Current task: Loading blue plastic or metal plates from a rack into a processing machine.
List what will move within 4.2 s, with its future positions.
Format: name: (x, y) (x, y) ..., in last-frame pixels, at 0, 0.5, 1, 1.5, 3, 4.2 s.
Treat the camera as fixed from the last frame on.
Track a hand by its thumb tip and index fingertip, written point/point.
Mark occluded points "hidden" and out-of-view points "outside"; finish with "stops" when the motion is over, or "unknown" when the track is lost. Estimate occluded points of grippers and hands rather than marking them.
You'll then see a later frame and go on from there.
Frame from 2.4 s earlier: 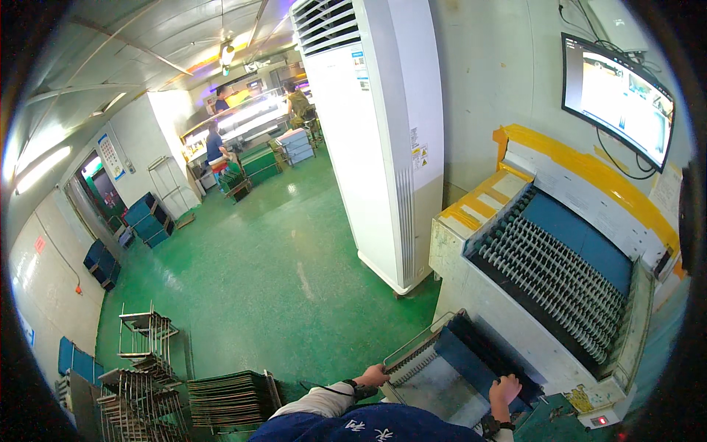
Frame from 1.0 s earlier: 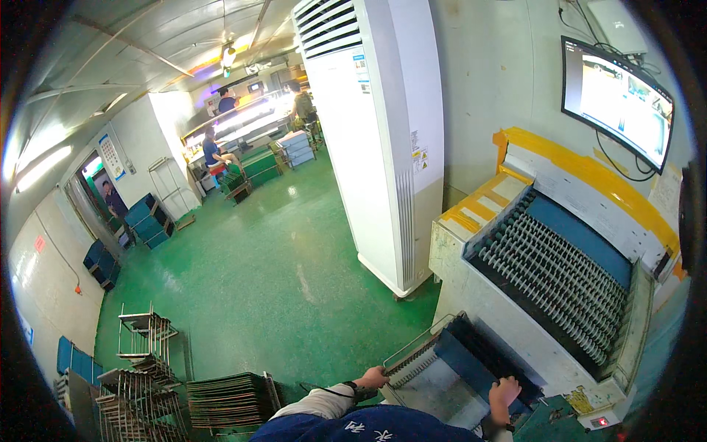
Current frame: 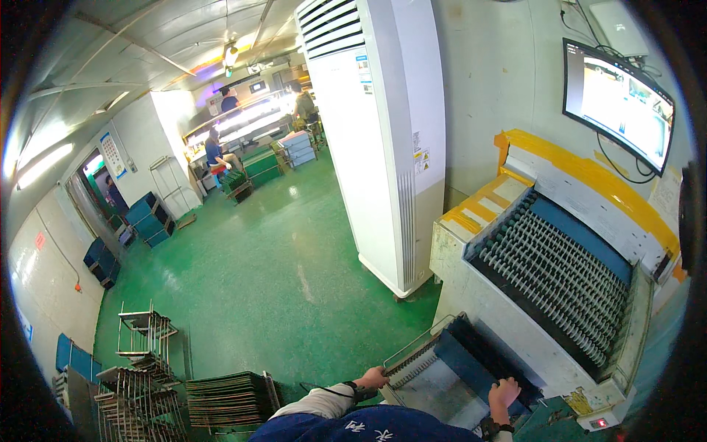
left hand: (390, 379)/(387, 376) (390, 380)/(387, 374) (390, 380)/(387, 375) (390, 379)/(387, 375) (394, 375)/(390, 373) (433, 343)/(442, 344)
right hand: (495, 386)/(500, 385) (495, 385)/(501, 385) (495, 386)/(501, 385) (495, 386)/(501, 385) (506, 383)/(513, 383) (542, 335)/(535, 336)

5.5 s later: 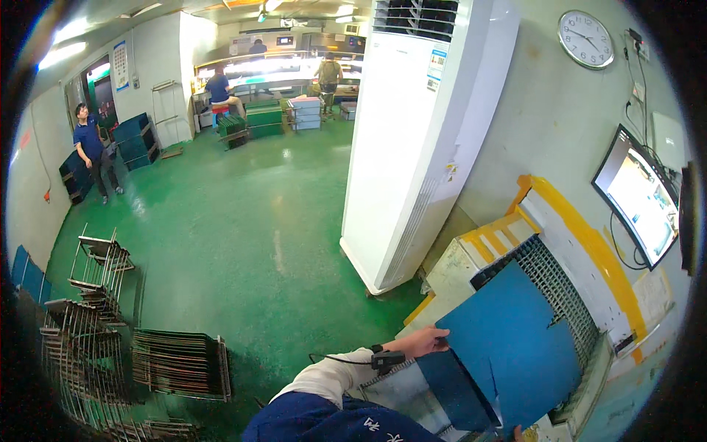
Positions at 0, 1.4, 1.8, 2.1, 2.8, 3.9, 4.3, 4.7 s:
blue rectangular plate: (497, 323) (508, 301) (520, 289) (524, 285) (530, 281) (538, 273) stops
blue rectangular plate: (539, 373) (552, 358) (562, 351) (564, 343) (565, 335) (575, 329) stops
left hand: (448, 330)/(450, 333) (484, 350)/(497, 330) (504, 326)/(513, 309) (513, 317)/(521, 302) (521, 312)/(527, 296) (365, 376)/(372, 363) (372, 384)/(384, 369) (357, 379)/(363, 364)
right hand: (520, 432)/(508, 435) (524, 382)/(540, 380) (543, 371)/(557, 370) (548, 364)/(562, 362) (554, 351)/(565, 352) (454, 413)/(475, 399) stops

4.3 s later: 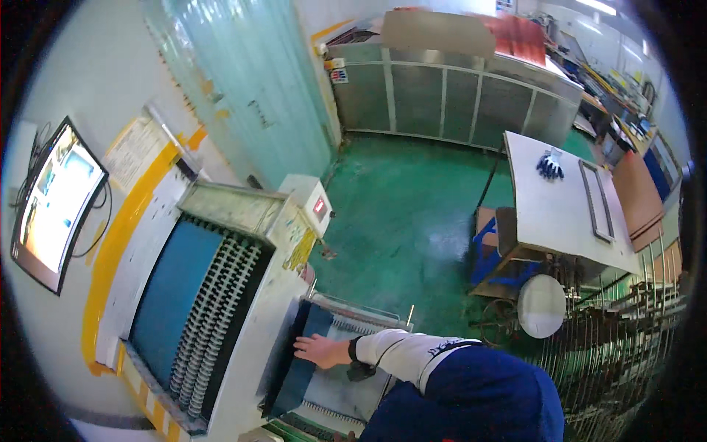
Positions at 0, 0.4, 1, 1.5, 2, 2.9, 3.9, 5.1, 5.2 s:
blue rectangular plate: hidden hidden hidden hidden (297, 377) (231, 356) (241, 390) (205, 375) (204, 374)
blue rectangular plate: hidden hidden hidden hidden hidden (230, 349) (244, 381) (244, 296) (242, 296)
left hand: (351, 423)/(332, 423) (359, 435)/(343, 437) (362, 433)/(349, 434) (367, 430)/(355, 431) (363, 429)/(352, 429) (343, 423)/(338, 425) (288, 440)/(290, 429) (251, 435)/(249, 431) (251, 435)/(249, 431)
right hand: (318, 359)/(296, 353) (316, 359)/(296, 354) (309, 351)/(295, 348) (300, 350)/(295, 346) (302, 341)/(300, 337) (254, 313)/(259, 309) (252, 324)/(254, 330) (309, 278)/(304, 280) (306, 283)/(301, 283)

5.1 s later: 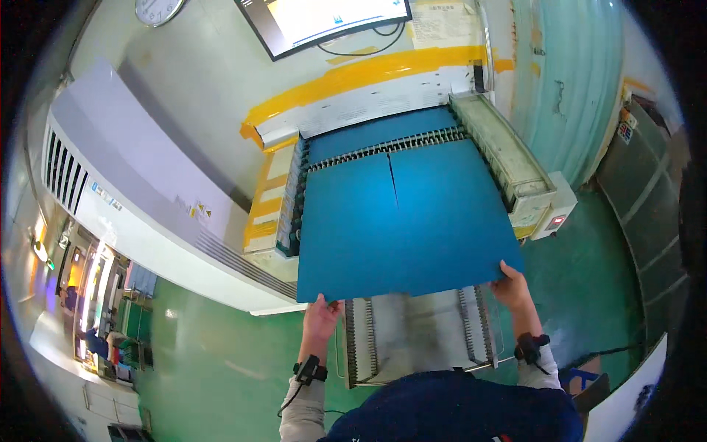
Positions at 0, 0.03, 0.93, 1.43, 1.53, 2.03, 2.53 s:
blue rectangular plate: (351, 224) (352, 223) (352, 213) (349, 211) (348, 212) (348, 209) (347, 206)
blue rectangular plate: (453, 213) (452, 212) (449, 195) (448, 192) (447, 192) (447, 190) (444, 185)
left hand: (321, 295)/(323, 290) (320, 295)/(323, 290) (322, 277)/(324, 272) (320, 274)/(324, 271) (320, 274)/(322, 270) (319, 270)/(325, 267) (323, 281)/(331, 276)
right hand: (508, 260)/(502, 255) (503, 261)/(498, 255) (495, 232)/(493, 229) (494, 225)/(491, 224) (493, 224)/(490, 223) (493, 221)/(490, 222) (484, 227)/(481, 234)

